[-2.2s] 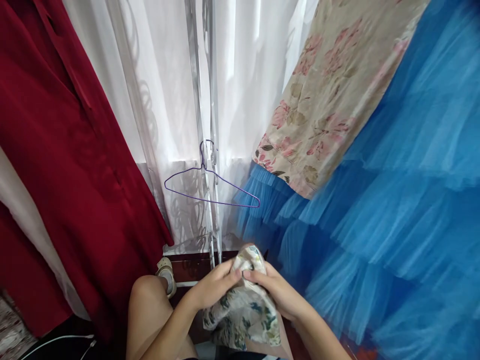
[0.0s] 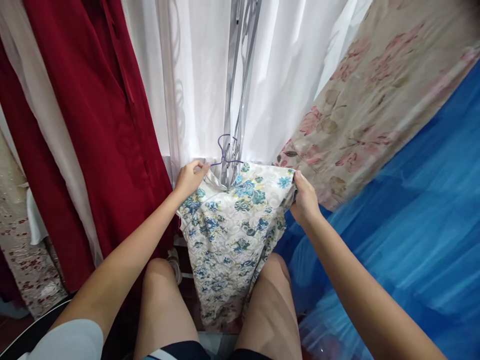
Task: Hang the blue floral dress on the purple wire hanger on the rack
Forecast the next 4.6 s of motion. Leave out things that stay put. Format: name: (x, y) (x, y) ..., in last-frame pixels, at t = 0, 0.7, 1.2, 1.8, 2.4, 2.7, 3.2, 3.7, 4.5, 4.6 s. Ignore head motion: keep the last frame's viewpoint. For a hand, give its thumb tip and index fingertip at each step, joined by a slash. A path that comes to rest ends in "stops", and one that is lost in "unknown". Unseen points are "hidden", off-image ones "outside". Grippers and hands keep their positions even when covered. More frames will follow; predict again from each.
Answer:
white dress with blue floral print: (231, 235) (160, 275) (227, 245) (219, 233) (220, 245) (224, 235) (227, 239) (227, 239) (224, 241) (223, 239)
purple wire hanger: (229, 168) (193, 222) (253, 180) (247, 173) (238, 186) (239, 183) stops
left hand: (209, 167)/(205, 173) (233, 182)/(228, 200) (191, 194)/(209, 199) (200, 218)/(201, 212) (203, 262)/(203, 254) (216, 276)/(216, 261) (222, 293)/(226, 269) (217, 290)/(217, 269) (196, 262)/(194, 253) unknown
right hand: (295, 170)/(284, 170) (235, 240)/(239, 197) (279, 212)/(285, 186) (269, 197)/(277, 170) (268, 217)/(265, 188) (237, 278)/(235, 263) (242, 275)/(242, 272) (248, 271)/(251, 281) (245, 274)/(245, 277) (244, 276)/(243, 278)

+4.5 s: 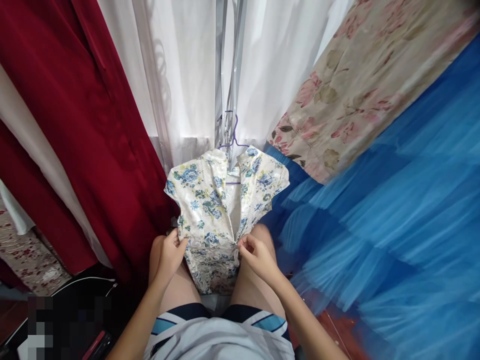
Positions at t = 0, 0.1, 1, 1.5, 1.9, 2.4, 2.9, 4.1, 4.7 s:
white dress with blue floral print: (219, 218) (218, 217) (229, 212) stops
right hand: (240, 247)/(240, 249) (239, 248)/(238, 250) (228, 261)/(229, 263) (225, 257)/(226, 262) (229, 249)/(231, 259) (232, 232)/(232, 241) (245, 232)/(245, 238) (266, 230)/(265, 235) (261, 212)/(263, 217)

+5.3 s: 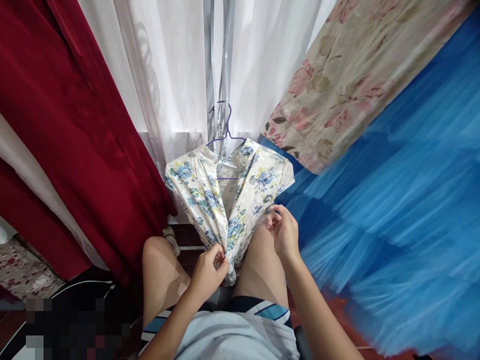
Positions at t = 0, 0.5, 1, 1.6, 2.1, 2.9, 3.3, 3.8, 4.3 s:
left hand: (226, 260)/(225, 263) (226, 263)/(226, 265) (228, 265)/(228, 266) (229, 266)/(229, 268) (228, 265)/(228, 266) (229, 270)/(228, 272) (223, 226)/(226, 228) (229, 140)/(230, 145) (165, 163)/(168, 166)
right hand: (278, 208)/(271, 213) (228, 238)/(233, 239) (231, 232)/(237, 228) (233, 233)/(232, 226) (238, 231)/(235, 226) (237, 153)/(236, 152) (239, 157)/(238, 155) (237, 168)/(235, 167) (240, 202)/(237, 202)

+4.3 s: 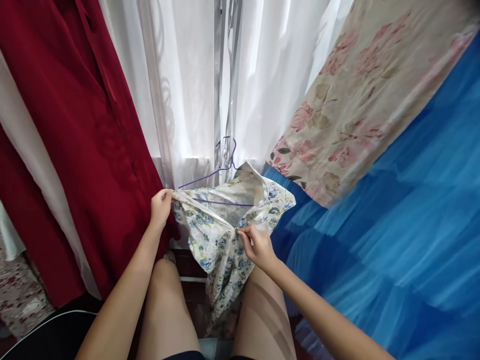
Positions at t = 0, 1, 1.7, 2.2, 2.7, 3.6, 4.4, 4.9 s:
white dress with blue floral print: (229, 240) (235, 240) (226, 290) (249, 323) (258, 300) (223, 242) (223, 234) (217, 240)
left hand: (171, 190)/(174, 192) (232, 225)/(234, 229) (247, 244)/(245, 253) (236, 297)/(244, 294) (188, 278)/(186, 281) (188, 187)/(192, 189) (187, 176)/(198, 186) unknown
right hand: (243, 234)/(240, 234) (242, 220)/(241, 209) (254, 228)/(256, 251) (255, 269)/(249, 272) (283, 249)/(280, 251) (267, 199)/(278, 178) (274, 198)/(269, 196) (264, 204)/(260, 200)

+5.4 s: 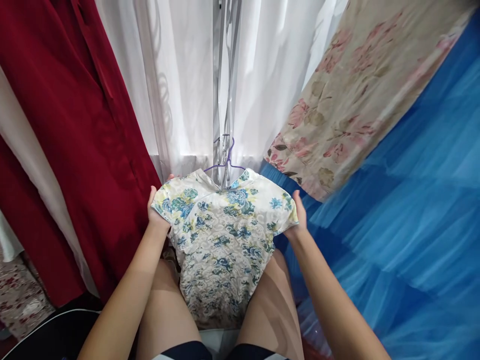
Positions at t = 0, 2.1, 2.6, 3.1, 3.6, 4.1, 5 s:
white dress with blue floral print: (223, 240) hidden (215, 248) (209, 245) (214, 233) (211, 226) (213, 233)
purple wire hanger: (228, 174) hidden hidden (217, 181) stops

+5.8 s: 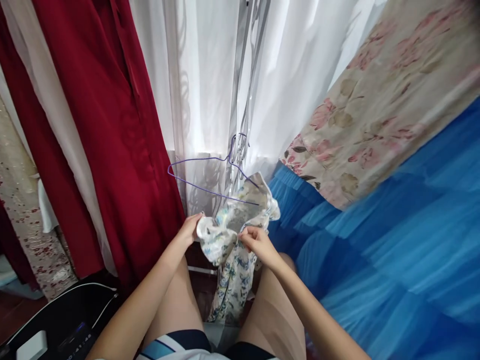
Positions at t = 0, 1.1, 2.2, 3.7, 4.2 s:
white dress with blue floral print: (234, 245) (238, 237) (227, 206) (192, 230) (173, 286)
purple wire hanger: (221, 178) (221, 178) (230, 165) hidden (224, 230)
left hand: (207, 211)/(205, 216) (214, 234)/(219, 234) (206, 162)/(205, 161) unknown
right hand: (239, 236)/(245, 245) (272, 180)/(274, 182) (256, 175)/(252, 181) (239, 239)/(201, 242) (259, 260)/(258, 221)

